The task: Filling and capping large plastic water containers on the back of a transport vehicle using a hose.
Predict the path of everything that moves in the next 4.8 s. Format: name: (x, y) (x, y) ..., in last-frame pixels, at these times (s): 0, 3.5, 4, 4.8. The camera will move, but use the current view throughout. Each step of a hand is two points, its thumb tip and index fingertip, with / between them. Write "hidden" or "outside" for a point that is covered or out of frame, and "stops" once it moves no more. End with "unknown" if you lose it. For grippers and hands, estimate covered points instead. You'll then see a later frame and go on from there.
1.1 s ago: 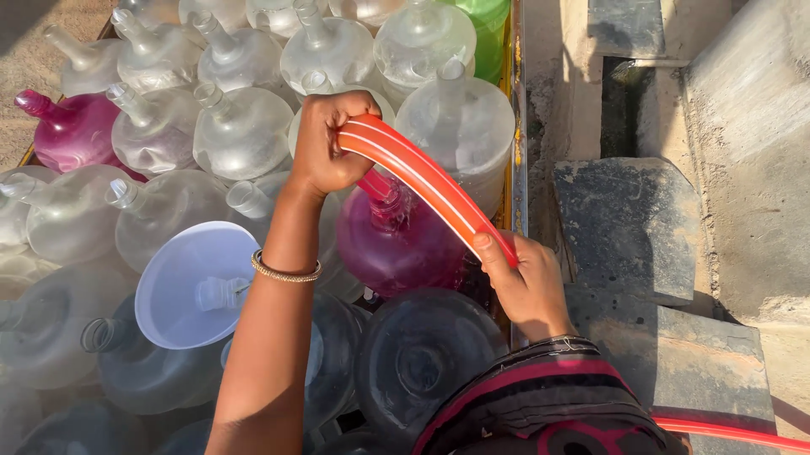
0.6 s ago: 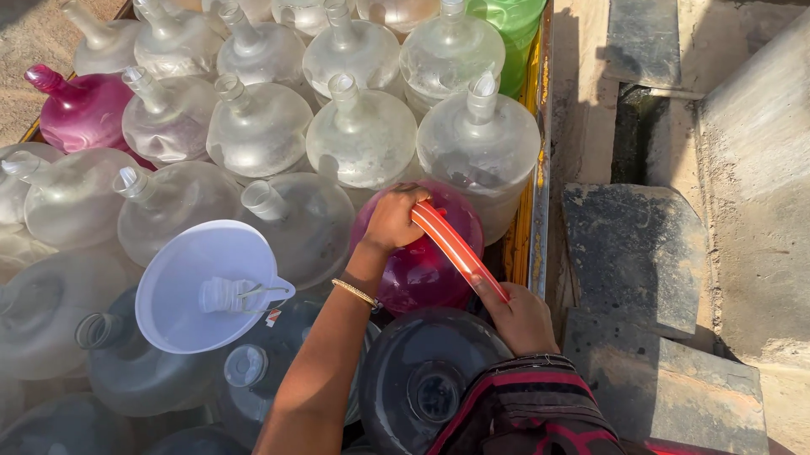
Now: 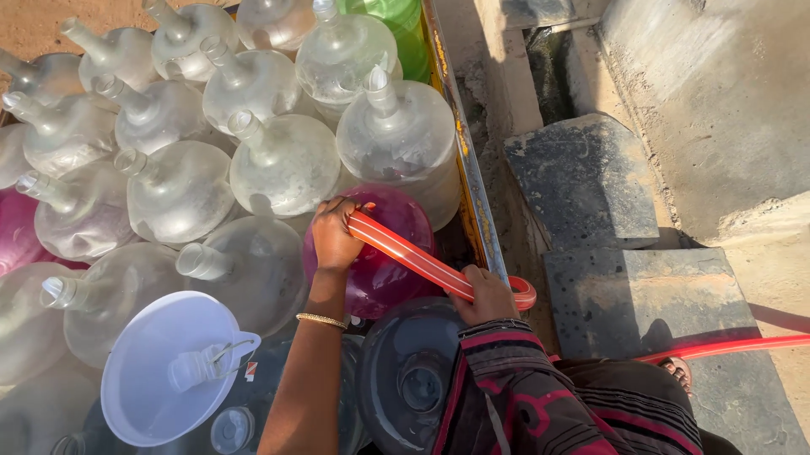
orange-red hose with white stripes: (415, 259) (414, 279) (416, 274) (425, 286)
left hand: (373, 210)/(361, 212) outside (407, 243)/(367, 251) (401, 244)/(397, 254)
right hand: (447, 289)/(464, 277) (427, 314)/(453, 300) (437, 320)/(459, 310) (437, 329)/(456, 308)

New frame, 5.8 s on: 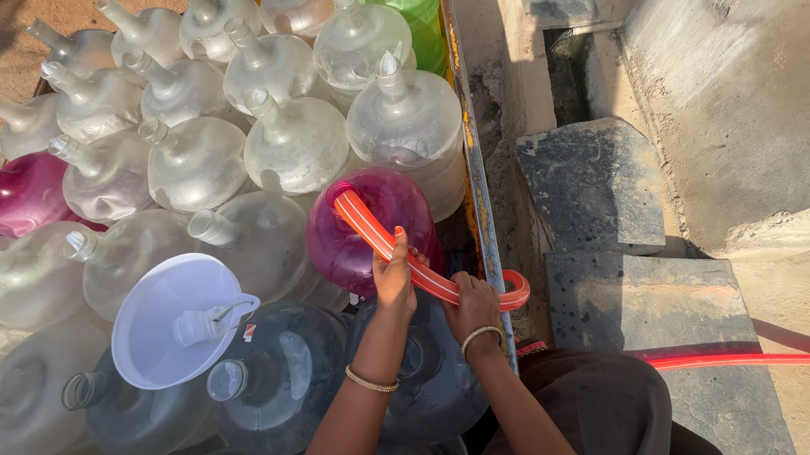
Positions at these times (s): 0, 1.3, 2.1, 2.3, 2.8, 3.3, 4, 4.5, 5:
left hand: (400, 230)/(397, 239) (410, 242)/(410, 245) stops

